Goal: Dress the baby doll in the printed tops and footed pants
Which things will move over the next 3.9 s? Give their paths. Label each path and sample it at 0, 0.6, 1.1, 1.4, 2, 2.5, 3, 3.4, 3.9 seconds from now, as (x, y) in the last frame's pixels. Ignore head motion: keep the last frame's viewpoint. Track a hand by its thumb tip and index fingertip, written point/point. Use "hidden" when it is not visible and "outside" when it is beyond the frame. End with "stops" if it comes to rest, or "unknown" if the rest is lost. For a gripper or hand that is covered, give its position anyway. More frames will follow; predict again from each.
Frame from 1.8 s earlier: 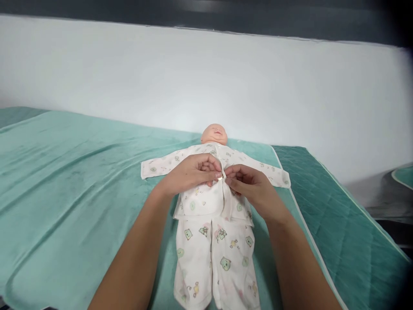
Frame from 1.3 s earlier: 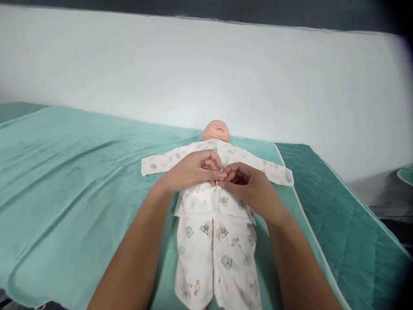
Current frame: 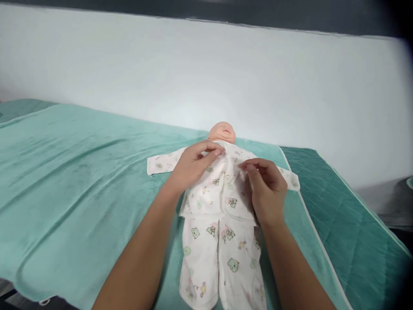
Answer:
left hand: (220, 151)/(224, 155) (232, 156)/(233, 144) (228, 158)/(229, 143) (225, 157)/(231, 144) (224, 155)/(230, 146) (225, 154)/(229, 144) (224, 154)/(228, 142) (214, 152)/(216, 143) (157, 169)/(158, 153)
right hand: (250, 167)/(245, 164) (235, 167)/(232, 153) (231, 156)/(227, 146) (230, 158)/(223, 146) (238, 154)/(229, 146) (240, 158)/(229, 154) (231, 156)/(227, 144) (250, 156)/(248, 143) (288, 191)/(290, 183)

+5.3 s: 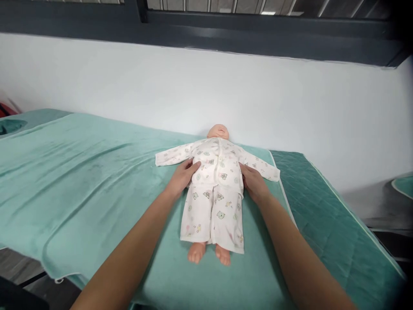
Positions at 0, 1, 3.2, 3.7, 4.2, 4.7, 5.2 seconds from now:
crumpled white garment with teal print: hidden outside outside (213, 285) (319, 242) (303, 218) (303, 218)
left hand: (200, 161)/(201, 162) (187, 242)/(190, 241) outside outside/(207, 269) (199, 172)/(205, 167) (211, 137)/(216, 137) (214, 139)/(219, 137)
right hand: (239, 163)/(233, 167) (236, 254)/(231, 242) outside unknown

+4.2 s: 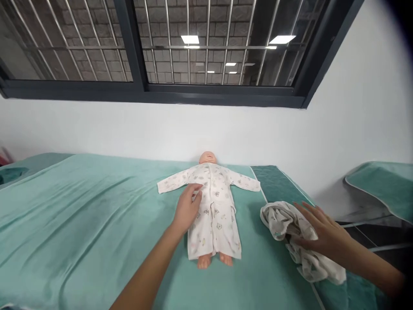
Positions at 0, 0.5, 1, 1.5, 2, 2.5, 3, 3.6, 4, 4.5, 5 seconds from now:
crumpled white garment with teal print: (298, 235) (287, 221) stops
left hand: (200, 192)/(204, 188) (205, 164)/(208, 164) (207, 165)/(211, 163) (207, 166)/(213, 163) (209, 171)/(212, 170) (211, 170)/(213, 169) (211, 171)/(213, 170) (211, 172)/(213, 171) (209, 171)/(216, 169) (207, 170)/(214, 168) (208, 176)/(210, 176)
right hand: (288, 223)/(289, 204) (213, 166)/(212, 162) (213, 167)/(210, 165) (213, 167)/(210, 165) (218, 171)/(214, 172) (218, 171)/(212, 169) (217, 171)/(211, 169) (217, 172)/(212, 172) (218, 171)/(213, 172) (219, 170)/(215, 172) (220, 179)/(219, 179)

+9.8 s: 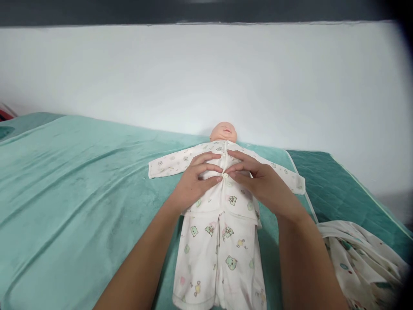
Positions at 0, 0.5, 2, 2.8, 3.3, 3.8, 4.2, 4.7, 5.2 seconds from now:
baby doll: (222, 177) (222, 177) (222, 177) (222, 177) (222, 177) (222, 177) (224, 181) (236, 181) (223, 179)
white printed button-up baby top: (223, 179) (223, 179) (221, 173) (222, 177) (222, 178) (220, 177) (217, 178) (200, 180) (217, 180)
white printed baby pants: (219, 253) (219, 253) (219, 253) (219, 253) (219, 253) (219, 253) (219, 253) (222, 237) (220, 225)
left hand: (223, 177)/(225, 174) (224, 176)/(224, 176) (165, 156)/(162, 157) (178, 159)/(179, 156) (195, 162)/(204, 150) (182, 154)/(185, 147) (179, 155)/(183, 151) (170, 160)/(176, 147) (183, 159)/(187, 147)
right hand: (232, 172)/(225, 173) (229, 175)/(229, 174) (262, 155)/(262, 160) (265, 165)/(266, 164) (250, 160)/(244, 151) (240, 146)/(238, 140) (188, 162)/(190, 153) (205, 148)/(207, 145) (237, 147)/(235, 142)

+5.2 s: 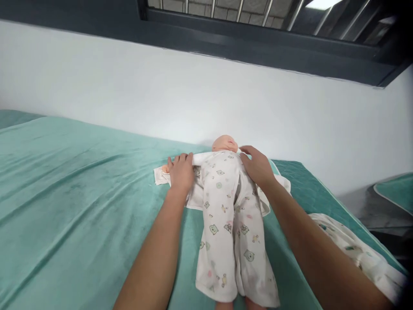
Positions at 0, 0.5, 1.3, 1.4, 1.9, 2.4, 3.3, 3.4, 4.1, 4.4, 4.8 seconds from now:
baby doll: (227, 183) (230, 183) (217, 181) (217, 183) (214, 182) (211, 178) (224, 183) stops
white printed button-up baby top: (224, 183) (227, 182) (238, 183) (239, 184) (241, 184) (239, 182) (226, 183) stops
white printed baby pants: (233, 224) (233, 224) (233, 224) (233, 224) (230, 223) (228, 222) (228, 221) (228, 221) (230, 230) (230, 234) (228, 237)
left hand: (190, 165)/(193, 154) (245, 159)/(248, 161) (247, 171)/(249, 167) (248, 172)/(250, 168) (250, 166)/(252, 161) (244, 159)/(246, 155) (221, 154)/(219, 151) (222, 160)/(218, 151) (223, 166)/(219, 171) (224, 166)/(219, 174) (221, 162)/(216, 173)
right hand: (240, 155)/(236, 150) (265, 169)/(260, 164) (270, 169)/(263, 167) (269, 169)/(262, 167) (271, 168)/(264, 167) (272, 167)/(268, 165) (252, 162)/(250, 154) (246, 164)/(243, 154) (250, 171)/(239, 170) (243, 171)/(238, 171) (228, 184)/(236, 172)

